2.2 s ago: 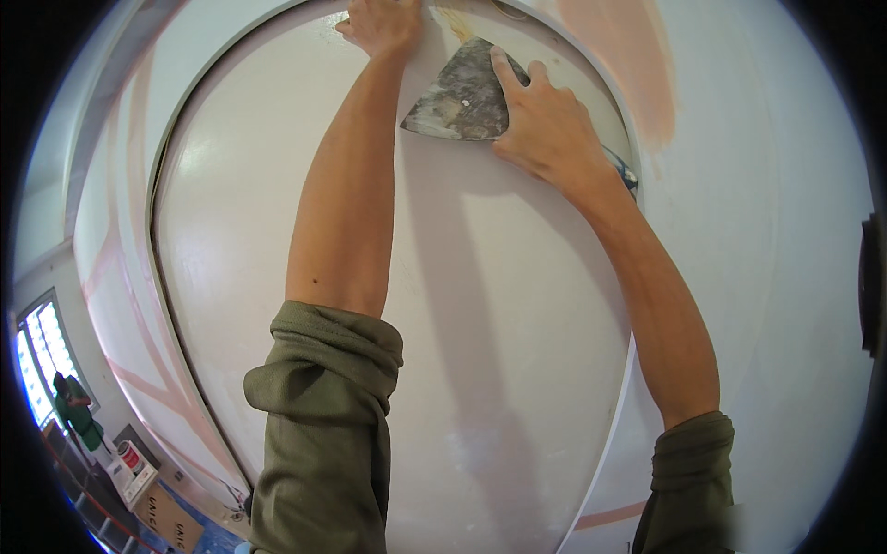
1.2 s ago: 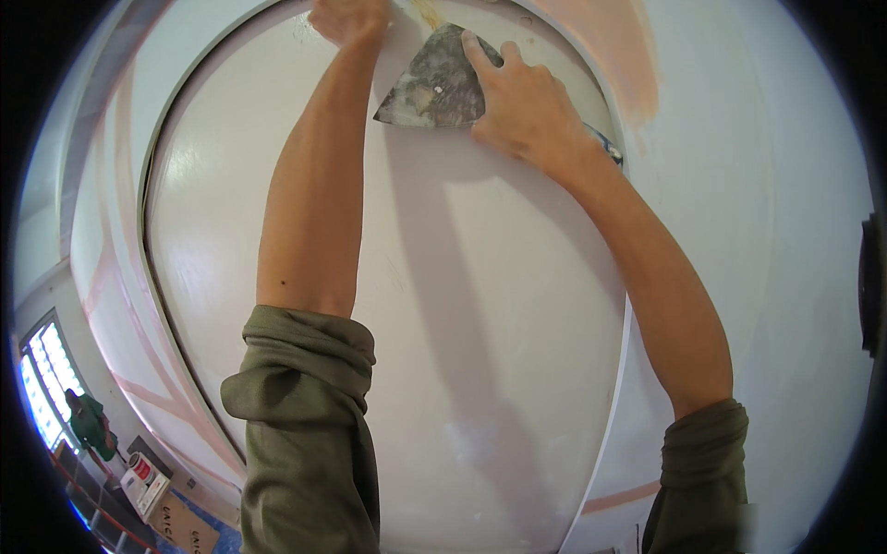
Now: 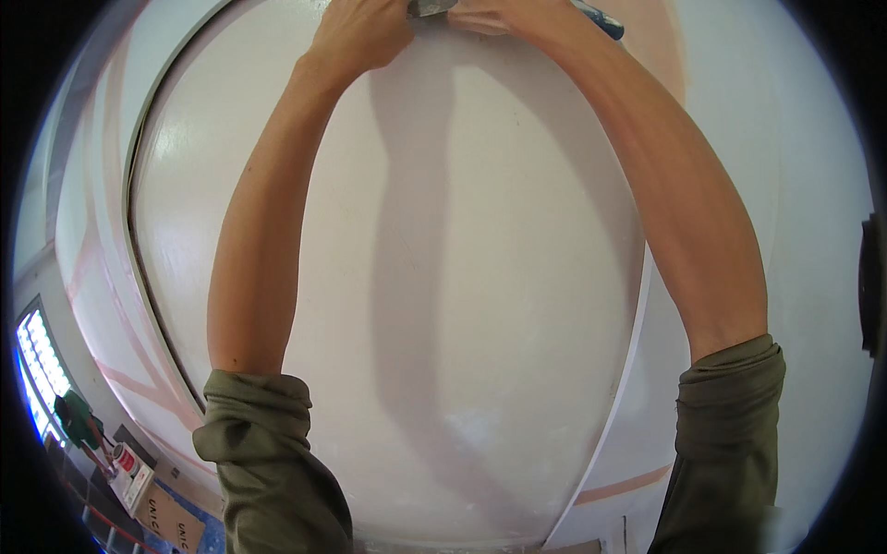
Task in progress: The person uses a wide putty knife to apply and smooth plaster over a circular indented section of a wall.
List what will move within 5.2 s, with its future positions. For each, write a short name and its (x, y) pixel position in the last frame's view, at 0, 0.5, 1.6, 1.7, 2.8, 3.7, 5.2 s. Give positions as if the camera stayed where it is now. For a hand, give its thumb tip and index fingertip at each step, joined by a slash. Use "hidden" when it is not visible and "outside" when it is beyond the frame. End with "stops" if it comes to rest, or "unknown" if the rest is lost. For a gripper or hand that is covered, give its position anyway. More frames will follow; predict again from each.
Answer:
wide putty knife with blue handle: (435, 6) (453, 12) (433, 5) (438, 5) (441, 2) (470, 35) (453, 21)
left hand: (384, 13)/outside (397, 22)/outside (384, 7)/outside (387, 7)/outside (396, 13)/outside outside outside
right hand: (457, 6)/outside (474, 3)/outside outside outside outside (511, 58)/outside (492, 41)/outside

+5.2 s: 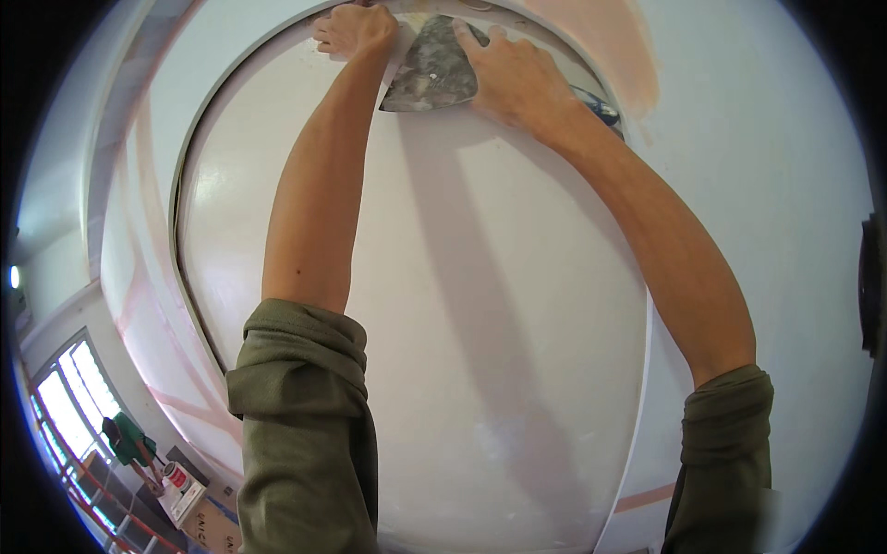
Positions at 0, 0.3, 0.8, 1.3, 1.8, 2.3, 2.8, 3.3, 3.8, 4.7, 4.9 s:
wide putty knife with blue handle: (443, 72) (433, 84) (432, 76) (420, 87) (424, 86) (421, 86) (425, 80) (445, 89) (446, 85) (445, 118) (460, 126)
left hand: (353, 8)/(339, 18) (336, 23)/(331, 27) (368, 7)/(358, 11) (349, 11)/(348, 10) (337, 11)/(335, 14) (336, 13)/(333, 11) (348, 6)/(344, 5) (331, 104)/(335, 84) (411, 136)/(414, 77) (403, 144)/(417, 93) (425, 145)/(435, 100)
right hand: (484, 86)/(455, 21) (467, 86)/(458, 37) (467, 92)/(447, 31) (466, 100)/(436, 40) (464, 98)/(434, 40) (457, 80)/(441, 40) (461, 77)/(444, 34) (477, 86)/(452, 39) (477, 90)/(457, 47) (478, 134)/(446, 73) (489, 137)/(469, 74)

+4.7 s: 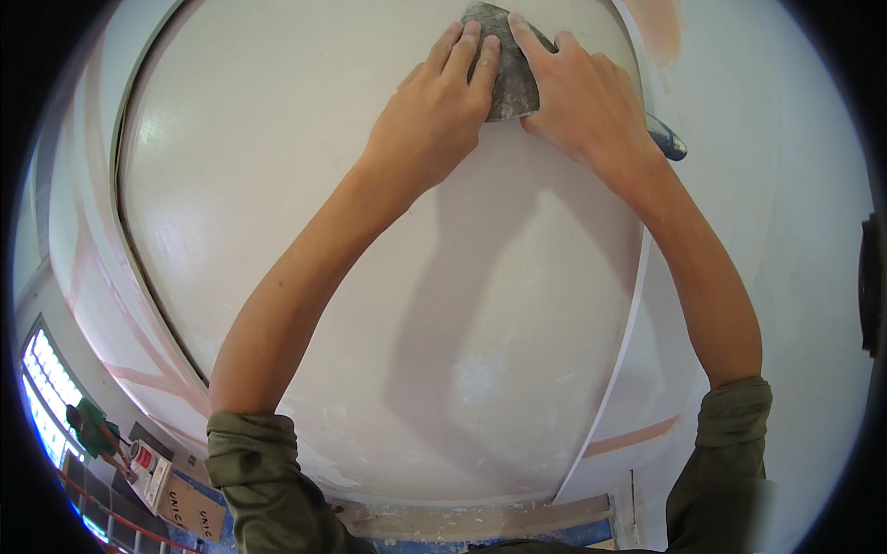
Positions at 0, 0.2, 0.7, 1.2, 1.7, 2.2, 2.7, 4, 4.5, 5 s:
wide putty knife with blue handle: (513, 75) (528, 88) (549, 99) (541, 66) (536, 84) (542, 77) (545, 71) (536, 80) (538, 53) (518, 22)
left hand: (452, 93)/(489, 38) (479, 99)/(508, 51) (511, 106)/(523, 59) (491, 63)/(510, 16) (487, 87)/(512, 36) (499, 75)/(521, 29) (506, 70)/(524, 23) (489, 78)/(504, 31) (478, 54)/(503, 3) (477, 27)/outside
right hand: (546, 103)/(523, 24) (557, 110)/(550, 34) (576, 105)/(570, 39) (579, 66)/(563, 9) (570, 94)/(560, 30) (574, 90)/(568, 26) (572, 83)/(571, 21) (570, 88)/(561, 30) (563, 54)/(560, 34) (548, 28)/outside

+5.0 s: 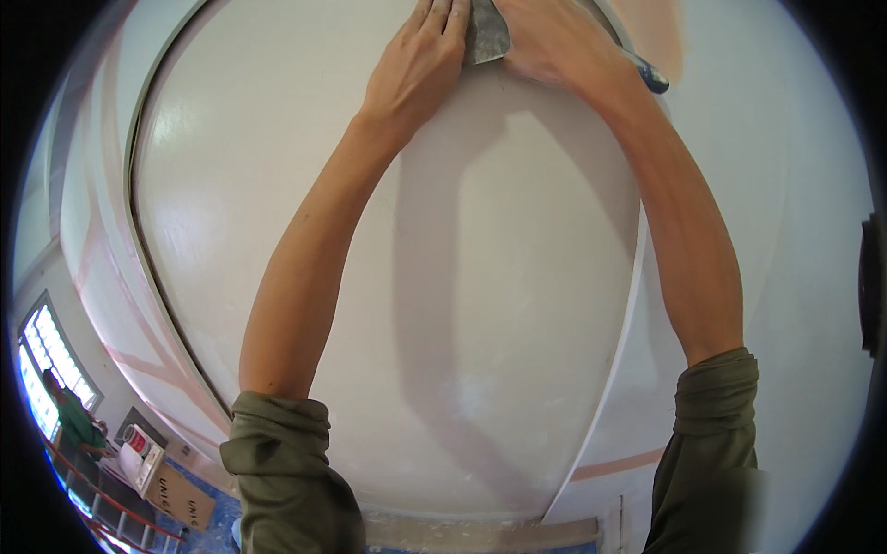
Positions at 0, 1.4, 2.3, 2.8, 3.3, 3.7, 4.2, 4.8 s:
wide putty knife with blue handle: (488, 30) outside (533, 67) (529, 66) (522, 74) (514, 72) (529, 64) (532, 65)
left hand: (447, 37)/outside outside (434, 9)/(437, 4) (431, 37)/(434, 20) (430, 22)/(420, 26) (406, 8)/(402, 20) (442, 14)/(431, 13) outside
right hand: (517, 34)/outside outside (581, 94)/(534, 30) (574, 86)/(545, 31) (561, 89)/(538, 40) (555, 85)/(532, 38) (566, 82)/(543, 36) (571, 81)/(549, 33)

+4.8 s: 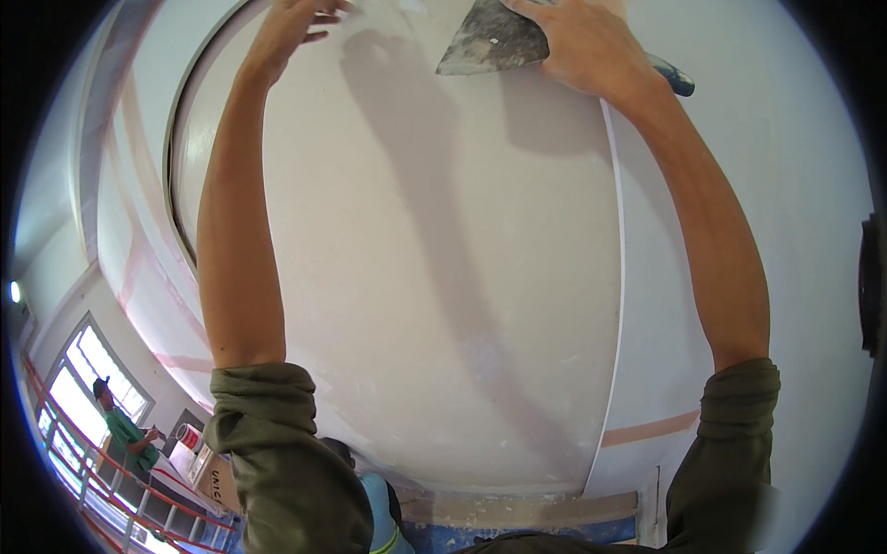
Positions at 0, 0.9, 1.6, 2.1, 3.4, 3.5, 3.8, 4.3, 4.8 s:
wide putty knife with blue handle: (509, 39) (503, 40) (505, 40) (438, 19) outside outside outside outside outside
left hand: outside outside outside (351, 55)/outside outside outside outside outside outside
right hand: (558, 49)/outside (561, 51)/outside (558, 49)/outside (493, 7)/outside outside outside outside outside outside

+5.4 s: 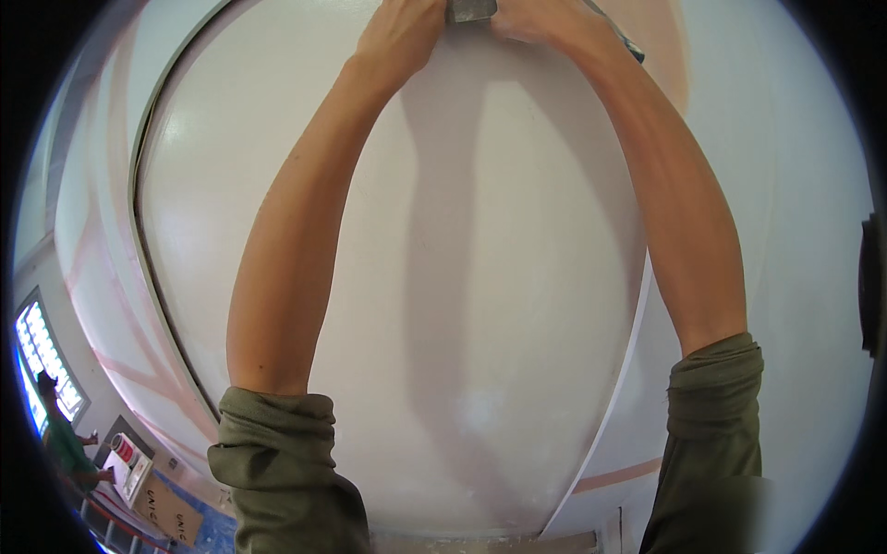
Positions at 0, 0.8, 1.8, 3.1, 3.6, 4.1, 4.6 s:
wide putty knife with blue handle: (473, 8) (490, 48) (478, 32) (491, 72) (454, 52) (485, 34) (471, 25)
left hand: (420, 5)/outside (436, 59)/(448, 17) (422, 38)/outside (476, 94)/(458, 28) (443, 54)/(438, 2) (449, 45)/(462, 2) (443, 28)/outside
right hand: (511, 6)/outside (526, 48)/(511, 14) (501, 35)/(490, 20) (470, 115)/(514, 27) (446, 77)/(488, 2) (467, 65)/(503, 5) (466, 58)/(499, 2)

